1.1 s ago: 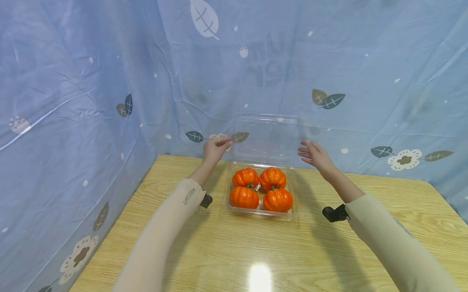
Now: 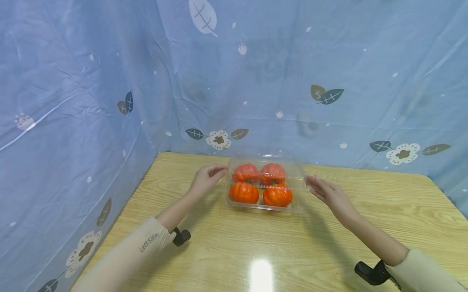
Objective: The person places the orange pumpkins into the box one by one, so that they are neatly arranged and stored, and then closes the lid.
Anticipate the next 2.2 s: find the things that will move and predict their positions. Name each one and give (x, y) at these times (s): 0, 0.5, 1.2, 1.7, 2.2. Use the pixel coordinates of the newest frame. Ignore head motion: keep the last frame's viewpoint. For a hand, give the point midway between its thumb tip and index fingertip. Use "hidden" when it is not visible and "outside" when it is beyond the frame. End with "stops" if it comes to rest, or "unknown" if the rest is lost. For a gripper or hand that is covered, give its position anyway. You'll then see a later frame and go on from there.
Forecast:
clear plastic clamshell box lid: (266, 173) (265, 183) stops
left hand: (228, 169) (226, 190) (226, 205) stops
right hand: (313, 178) (309, 201) (307, 207) (305, 210) (303, 211)

